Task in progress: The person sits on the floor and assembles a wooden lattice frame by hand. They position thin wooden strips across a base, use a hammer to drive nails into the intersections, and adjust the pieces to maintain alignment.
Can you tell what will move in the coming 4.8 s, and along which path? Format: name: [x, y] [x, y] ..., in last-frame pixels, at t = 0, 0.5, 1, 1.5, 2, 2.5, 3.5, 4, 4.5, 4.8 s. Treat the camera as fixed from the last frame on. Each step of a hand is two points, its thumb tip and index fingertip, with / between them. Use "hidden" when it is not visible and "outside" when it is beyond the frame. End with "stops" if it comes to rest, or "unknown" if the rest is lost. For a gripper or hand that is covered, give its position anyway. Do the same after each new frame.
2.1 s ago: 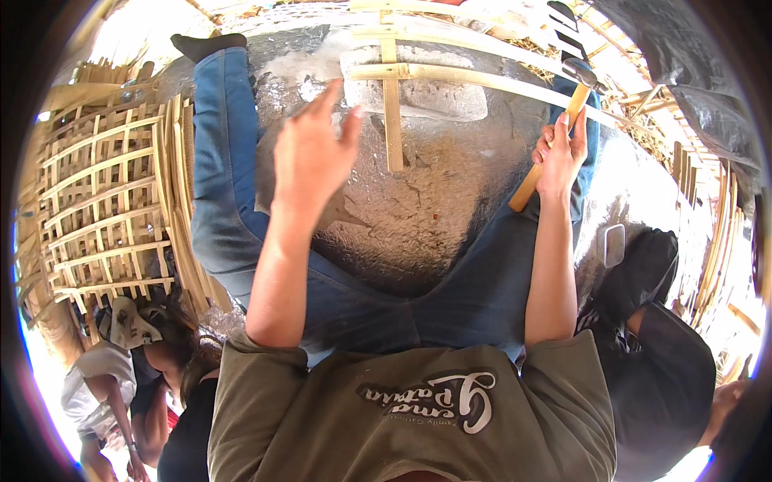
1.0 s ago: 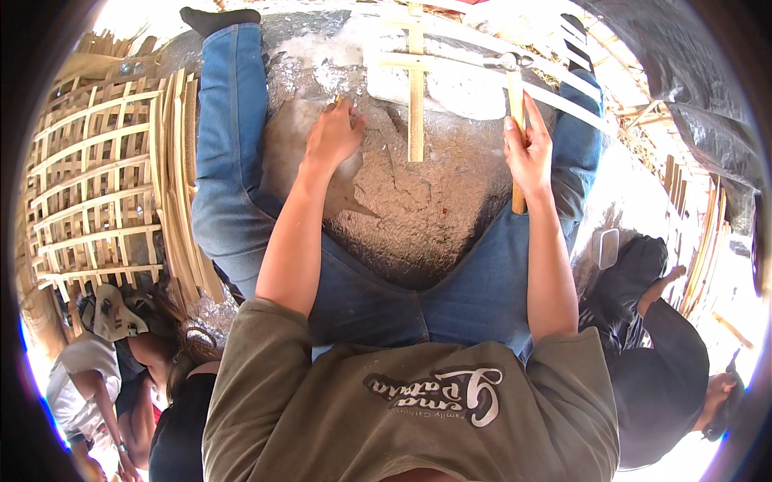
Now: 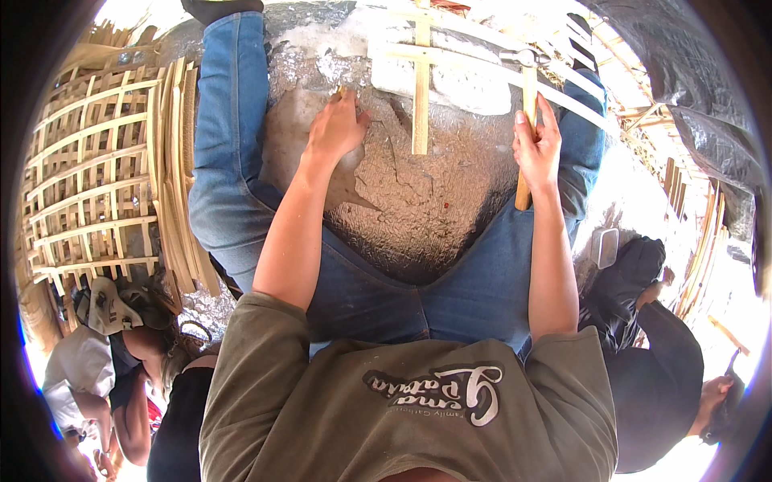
wooden-handled hammer: [528, 127] [528, 127] [528, 128] [527, 128] [526, 127] [526, 127] [537, 130] [457, 206] [441, 196] [440, 190]
left hand: [367, 111]/[351, 102] [407, 126]/[395, 126] [401, 117]/[396, 120] [391, 105]/[391, 110] [359, 94]/[347, 80] [344, 79]/[306, 49] [225, 112]/[192, 132] [221, 111]/[205, 128] [220, 109]/[203, 123] [223, 108]/[205, 122]
right hand: [516, 115]/[535, 94] [517, 115]/[536, 94] [515, 115]/[533, 94] [514, 116]/[532, 96] [514, 116]/[531, 96] [514, 115]/[530, 97] [524, 123]/[546, 100] [440, 213]/[430, 192] [429, 204]/[422, 190] [437, 198]/[431, 177]

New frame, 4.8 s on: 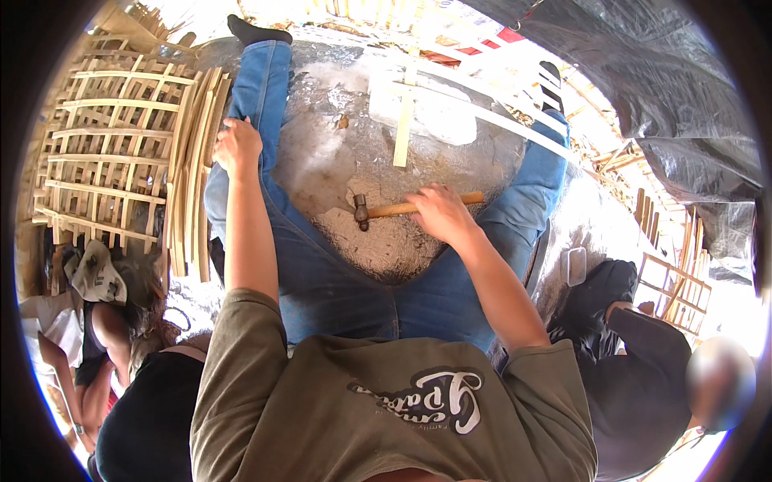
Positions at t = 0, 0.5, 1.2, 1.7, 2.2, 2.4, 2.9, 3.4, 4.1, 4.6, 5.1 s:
left hand: [246, 119]/[227, 127] [249, 120]/[223, 124] [253, 116]/[217, 123] [253, 116]/[215, 123] [269, 98]/[244, 89] [361, 122]/[362, 126] [399, 127]/[410, 146] [399, 128]/[410, 147] [403, 124]/[416, 142] [403, 128]/[416, 144] [400, 120]/[417, 139]
right hand: [413, 214]/[409, 196] [505, 204]/[545, 192] [507, 206]/[521, 190] [509, 206]/[522, 189] [510, 205]/[519, 187] [507, 205]/[519, 188] [508, 205]/[521, 189] [470, 208]/[474, 185] [428, 216]/[418, 204] [423, 218]/[421, 206] [423, 218]/[423, 208]

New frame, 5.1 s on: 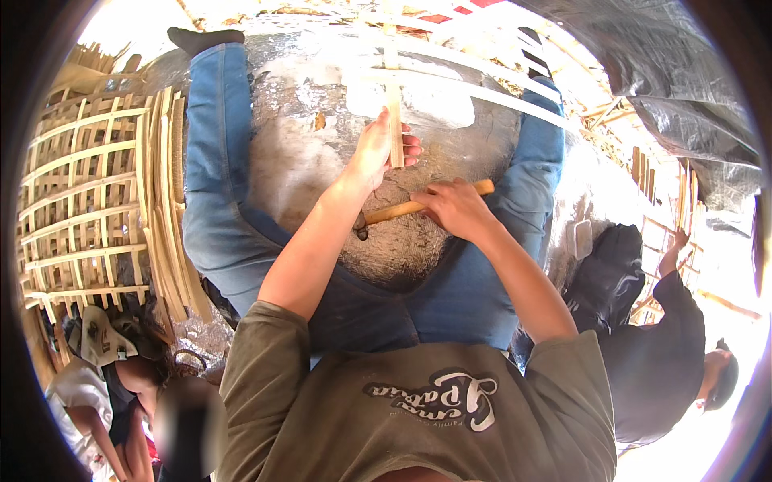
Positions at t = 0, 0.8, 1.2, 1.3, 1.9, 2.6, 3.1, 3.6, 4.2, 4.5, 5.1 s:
wooden-handled hammer: [422, 202] [488, 180] [497, 170] [498, 163] [497, 163] [494, 161] [490, 158] [486, 162] [491, 170] stops
partly built bamboo lattice frame: [439, 53] [440, 56] [441, 55] [440, 55] [438, 56] [462, 53] [452, 38] [439, 20] [451, 26] [450, 43] [447, 41]
left hand: [385, 109]/[408, 127] [391, 118]/[406, 130] [395, 112]/[406, 129] [394, 113]/[406, 130] [393, 118]/[403, 133] [409, 112]/[422, 136] [399, 91]/[416, 111] [383, 82]/[399, 92] [396, 88]/[414, 103] [399, 90]/[415, 105] [393, 86]/[410, 106]
right hand: [425, 213]/[423, 201] [497, 180]/[475, 170] [499, 159]/[484, 154] [501, 153]/[483, 147] [501, 153]/[481, 146] [498, 152]/[478, 146] [493, 152]/[476, 147] [487, 154]/[472, 150] [494, 164]/[478, 159] [495, 161]/[477, 155] [497, 159]/[480, 152]

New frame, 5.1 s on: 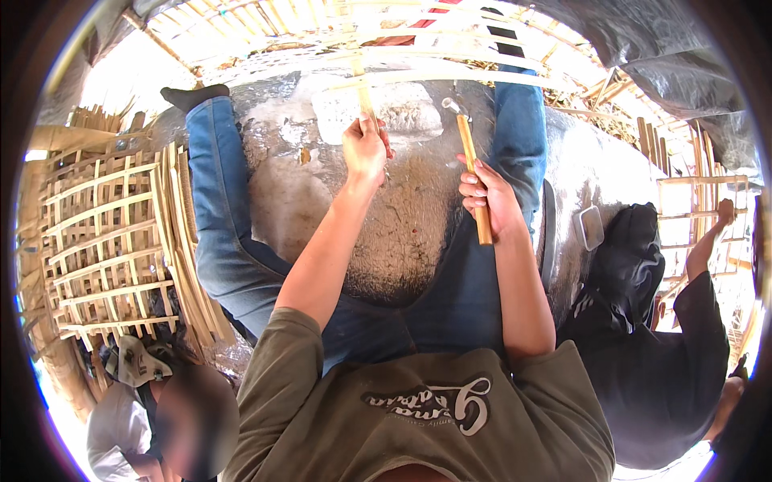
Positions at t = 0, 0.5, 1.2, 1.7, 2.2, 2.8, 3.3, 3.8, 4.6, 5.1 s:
wooden-handled hammer: [473, 169] [474, 168] [474, 167] [473, 167] [473, 168] [471, 171] [450, 195] [426, 206] stops
left hand: [362, 111]/[382, 126] [366, 99]/[385, 113] [372, 113]/[372, 134] [376, 118]/[381, 138] [370, 124]/[380, 148] [369, 124]/[382, 148] [370, 126]/[382, 149] [375, 127]/[388, 150] [375, 127]/[392, 146] [339, 143]/[343, 159]
right hand: [476, 161]/[459, 157] [477, 160]/[460, 155] [478, 159]/[461, 155] [475, 158]/[458, 154] [476, 158]/[458, 154] [473, 160]/[456, 157] [451, 181]/[444, 180] [413, 227]/[438, 204] [393, 159]/[384, 132] [414, 159]/[385, 131]

